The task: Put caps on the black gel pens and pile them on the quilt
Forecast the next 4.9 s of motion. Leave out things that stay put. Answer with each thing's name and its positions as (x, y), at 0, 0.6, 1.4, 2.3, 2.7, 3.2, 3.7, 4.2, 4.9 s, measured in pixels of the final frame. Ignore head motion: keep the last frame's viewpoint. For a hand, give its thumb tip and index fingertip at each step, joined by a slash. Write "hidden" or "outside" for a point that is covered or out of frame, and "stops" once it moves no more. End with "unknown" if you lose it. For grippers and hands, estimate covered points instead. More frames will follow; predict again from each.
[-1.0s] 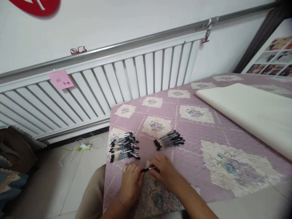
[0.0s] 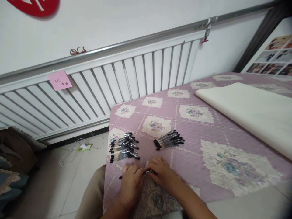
black gel pen: (135, 175) (134, 175) (132, 174) (128, 166) (123, 162) hidden hidden hidden hidden
left hand: (143, 173)/(147, 171) (142, 173)/(144, 175) (140, 173)/(143, 172) (136, 165)/(140, 161) (132, 160)/(133, 153) (124, 165)/(121, 146) (124, 165)/(122, 145) (124, 155)/(124, 139) (123, 150)/(122, 136)
right hand: (149, 173)/(146, 172) (157, 169)/(155, 160) (150, 166)/(150, 166) (150, 162)/(148, 162) (152, 162)/(150, 163) (143, 166)/(140, 147) (129, 165)/(128, 143) (128, 155)/(126, 138) (128, 152)/(131, 136)

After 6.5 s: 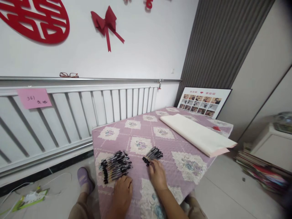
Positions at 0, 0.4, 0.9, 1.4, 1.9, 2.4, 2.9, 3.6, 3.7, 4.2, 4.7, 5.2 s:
black gel pen: (155, 160) (154, 163) (136, 185) (130, 183) (129, 189) (130, 188) (125, 187) (127, 190) stops
left hand: (129, 183)/(132, 182) (129, 181)/(132, 182) (133, 188)/(136, 185) (126, 185)/(129, 183) (131, 187)/(133, 189) (132, 188)/(134, 188) (128, 186)/(131, 184) (132, 190)/(134, 189) (133, 190)/(133, 189) (132, 188)/(133, 188) stops
right hand: (150, 166)/(149, 162) (151, 166)/(151, 162) (140, 183)/(137, 180) (142, 177)/(140, 181) (139, 180)/(141, 188) (144, 177)/(142, 180) (145, 178)/(144, 177) (140, 182)/(139, 186) (139, 183)/(139, 187) (139, 186)/(138, 181) (140, 184)/(139, 184) (139, 185)/(138, 186)

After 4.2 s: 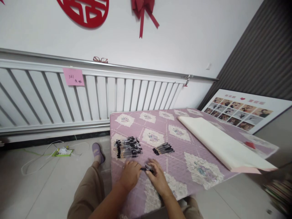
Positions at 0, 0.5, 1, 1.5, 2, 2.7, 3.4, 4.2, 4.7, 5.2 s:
black gel pen: (136, 168) (136, 169) (136, 169) (136, 169) (136, 169) (135, 168) (134, 168) (129, 171) (128, 172) (129, 163)
left hand: (141, 170)/(141, 170) (141, 170)/(141, 170) (141, 169)/(141, 170) (141, 170)/(142, 171) (141, 169)/(141, 170) (140, 169)/(141, 170) (139, 169)/(140, 168) (140, 171)/(140, 171) (138, 168)/(138, 169) (138, 162)/(138, 163)

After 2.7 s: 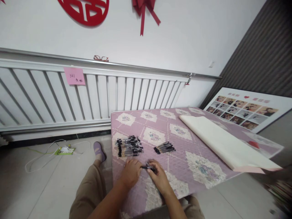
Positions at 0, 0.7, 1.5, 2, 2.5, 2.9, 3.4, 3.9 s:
black gel pen: (136, 167) (135, 166) (130, 169) (129, 170) (130, 162) stops
clear pen cap with black clip: (151, 167) (149, 167) (149, 167) (150, 168) (151, 168) (150, 166) (145, 158) (139, 157)
left hand: (141, 168)/(142, 168) (140, 167)/(141, 167) (141, 170)/(141, 170) (139, 167)/(139, 167) (139, 160)/(139, 162) (130, 162)/(132, 160) stops
right hand: (149, 169)/(148, 166) (151, 167)/(149, 166) (149, 168)/(149, 169) (148, 168)/(150, 161) (148, 168)/(149, 162) (151, 169)/(149, 164) (145, 159)/(142, 156) (140, 157)/(137, 156)

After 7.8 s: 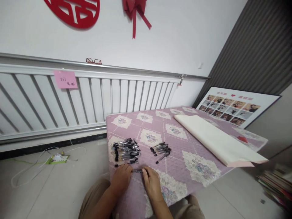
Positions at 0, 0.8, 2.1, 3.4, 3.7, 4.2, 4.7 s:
right hand: (144, 169)/(141, 168) (141, 171)/(139, 175) (142, 173)/(140, 176) (141, 173)/(140, 176) (142, 176)/(140, 172) (141, 174)/(140, 173) (142, 173)/(141, 175)

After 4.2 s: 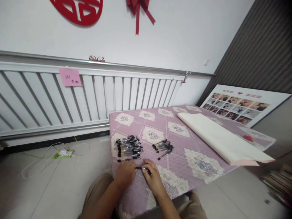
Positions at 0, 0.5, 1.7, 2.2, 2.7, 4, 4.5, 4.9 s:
black gel pen: (133, 168) (134, 168) (132, 166) (128, 170) (127, 170) (126, 169) (126, 167) (127, 166)
clear pen cap with black clip: (146, 169) (146, 169) (145, 167) (145, 170) (143, 169) (142, 163) (134, 163) (136, 164)
left hand: (136, 169)/(136, 169) (136, 169)/(136, 170) (134, 167)/(135, 167) (138, 172)/(137, 172) (136, 169)/(135, 170) (130, 169)/(131, 166) stops
right hand: (143, 169)/(142, 168) (144, 168)/(143, 171) (149, 165)/(146, 165) (143, 171)/(141, 171) (146, 168)/(143, 167) (142, 166)/(139, 163) (135, 166)/(130, 161) (139, 166)/(136, 162)

